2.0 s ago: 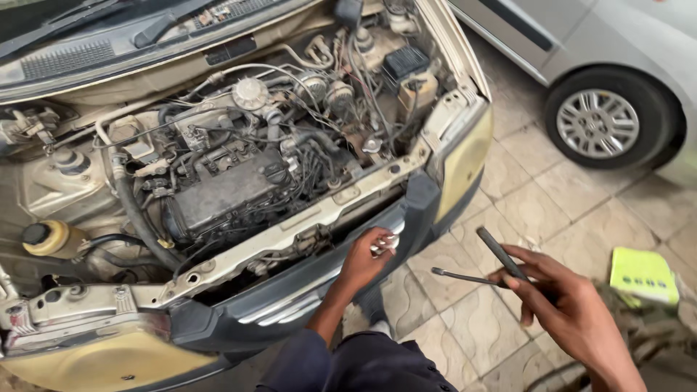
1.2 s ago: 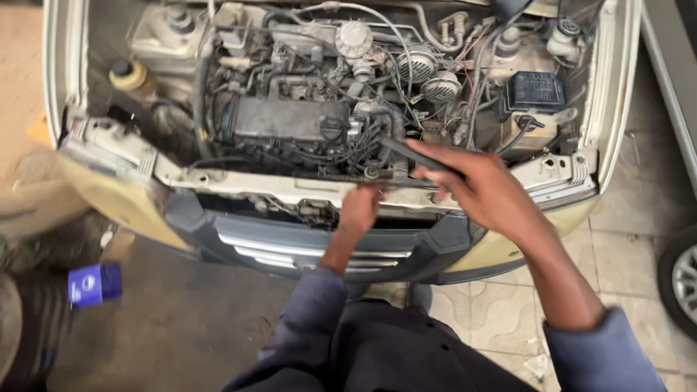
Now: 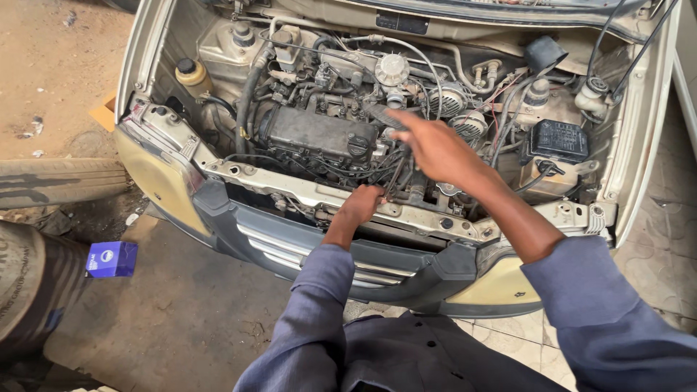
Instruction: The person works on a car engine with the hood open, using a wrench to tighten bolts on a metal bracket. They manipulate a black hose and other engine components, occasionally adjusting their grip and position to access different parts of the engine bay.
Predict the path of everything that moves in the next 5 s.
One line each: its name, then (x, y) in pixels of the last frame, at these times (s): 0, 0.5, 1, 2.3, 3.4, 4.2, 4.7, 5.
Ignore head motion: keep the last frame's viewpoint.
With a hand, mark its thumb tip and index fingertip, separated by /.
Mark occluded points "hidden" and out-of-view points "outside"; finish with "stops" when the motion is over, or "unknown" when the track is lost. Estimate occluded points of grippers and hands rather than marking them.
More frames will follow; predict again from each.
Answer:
T-handle socket wrench: (401, 144) (394, 162) (394, 152) (390, 162) (381, 156) (365, 162) (395, 173) (389, 159)
left hand: (384, 200)/(385, 197) (385, 201)/(389, 197) (387, 200)/(392, 200) (376, 209)/(388, 204) (402, 150)/(367, 121) (343, 153)/(347, 152) (423, 141)/(420, 134) (388, 108)/(400, 95)
right hand: (404, 135)/(385, 107) (394, 189)/(372, 168) (456, 181)/(386, 161) (386, 193)/(396, 164) (394, 169)/(394, 155) (386, 152)/(416, 156) (373, 210)/(374, 222) (367, 182)/(363, 201)

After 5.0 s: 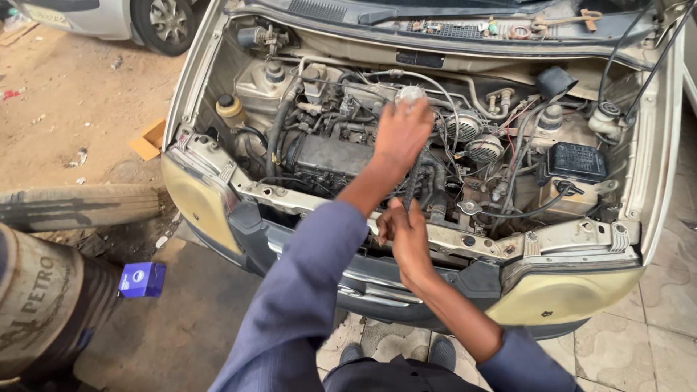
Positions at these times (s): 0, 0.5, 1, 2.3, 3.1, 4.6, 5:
T-handle socket wrench: (414, 180) (416, 163) (422, 168) (415, 176) (418, 169) (409, 178) (392, 167)
left hand: (411, 133)/(423, 121) (418, 193)/(406, 156) (427, 176)/(413, 175) (409, 147)/(438, 101) (415, 176)/(401, 145) (497, 153)/(502, 118) (506, 174)/(493, 151)
right hand: (395, 200)/(391, 218) (417, 221)/(424, 224) (424, 174)/(427, 153) (438, 209)/(425, 165) (417, 164)/(396, 140) (369, 161)/(344, 166) (348, 139)/(352, 139)

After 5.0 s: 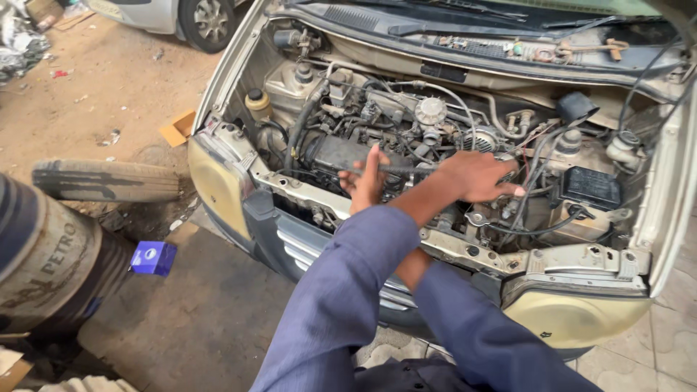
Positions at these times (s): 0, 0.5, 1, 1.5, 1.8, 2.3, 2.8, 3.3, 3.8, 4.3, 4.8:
T-handle socket wrench: (409, 174) (431, 189) (442, 191) (435, 182) (441, 179) (457, 183) (451, 208) (436, 181) (458, 202) (420, 199) (425, 201)
left hand: (523, 193)/(511, 170) (523, 180)/(537, 174) (521, 191)/(523, 178) (515, 205)/(521, 187) (493, 227)/(493, 224) (449, 198)/(467, 192) (455, 186)/(453, 166) (416, 181)/(418, 176) (478, 176)/(482, 168) (436, 148)/(433, 163) (476, 193)/(462, 185)
right hand: (371, 143)/(374, 144) (451, 223)/(446, 221) (394, 188)/(399, 182) (387, 163)/(411, 160) (400, 143)/(418, 148) (467, 135)/(481, 153) (492, 180)/(501, 209) (456, 177)/(478, 203) (464, 216)/(452, 240) (422, 206)/(408, 225) (380, 180)/(368, 184)

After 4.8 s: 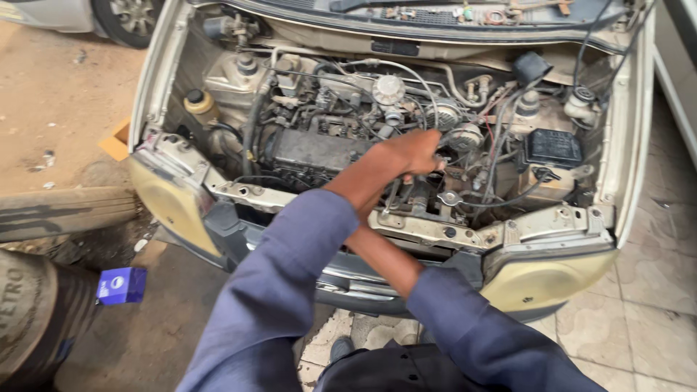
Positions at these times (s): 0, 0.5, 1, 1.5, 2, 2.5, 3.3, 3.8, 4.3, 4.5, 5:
T-handle socket wrench: (392, 183) (395, 158) (392, 175) (401, 161) (400, 154) (394, 166) (401, 178) (391, 176) (396, 151) (399, 151) (403, 161)
left hand: (441, 168)/(427, 160) (454, 147)/(452, 138) (445, 151)/(433, 142) (462, 187)/(456, 180) (426, 199)/(427, 176) (380, 190)/(371, 161) (401, 120)/(407, 149) (447, 197)/(447, 190) (443, 188)/(451, 187) (454, 195)/(456, 190) (455, 202)/(476, 186)
right hand: (343, 169)/(332, 174) (360, 154)/(349, 135) (347, 199)/(319, 216) (357, 145)/(347, 160) (376, 119)/(382, 134) (411, 114)/(413, 130) (391, 200)/(380, 201) (351, 144)/(336, 147) (329, 240)/(320, 239) (413, 325)/(385, 329) (373, 147)/(374, 137)

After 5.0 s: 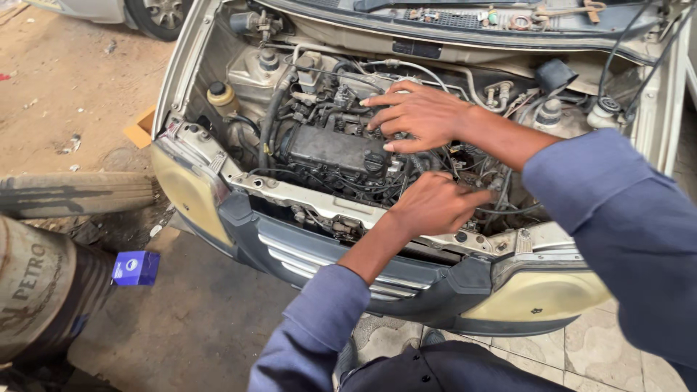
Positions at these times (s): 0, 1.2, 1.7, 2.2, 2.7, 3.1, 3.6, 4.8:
T-handle socket wrench: (419, 163) (408, 177) (397, 177) (417, 165) (423, 189) (424, 166) (433, 168) (383, 177)
left hand: (470, 209)/(493, 194) (409, 113)/(406, 143) (491, 157)/(448, 177) (492, 213)/(470, 200) (509, 206)/(511, 186) (479, 203)/(471, 200) (423, 197)/(444, 181) (447, 134)/(414, 158)
right hand: (390, 148)/(392, 138) (410, 219)/(415, 229) (356, 168)/(336, 175) (339, 188)/(338, 193) (378, 199)/(384, 187) (379, 149)/(397, 149) (395, 122)/(424, 144) (335, 187)/(338, 190)

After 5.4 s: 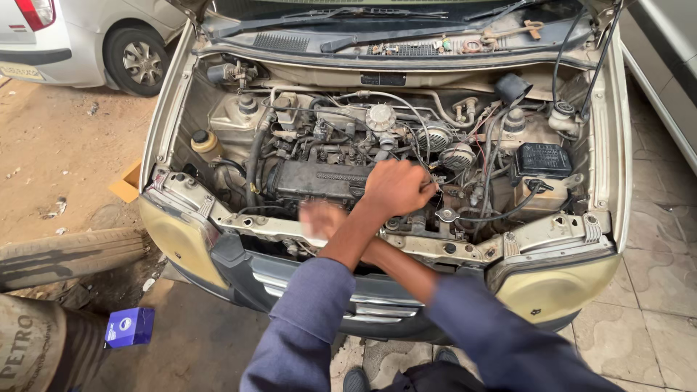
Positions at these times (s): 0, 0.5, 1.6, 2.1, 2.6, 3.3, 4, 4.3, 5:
T-handle socket wrench: (365, 187) (396, 210) (387, 182) hidden hidden (295, 366) (295, 366) (293, 366) (237, 365)
left hand: (435, 187)/(421, 192) (469, 215)/(456, 205) (346, 166)/(353, 152) (374, 145)/(390, 137) (316, 336)/(315, 329) outside unknown
right hand: (313, 225)/(311, 221) (344, 235)/(332, 227) (396, 185)/(423, 194) (353, 304)/(351, 278) (434, 322)/(430, 330) (369, 370)/(368, 378) (323, 366)/(318, 354) (317, 365)/(317, 360) (242, 376)/(257, 376)

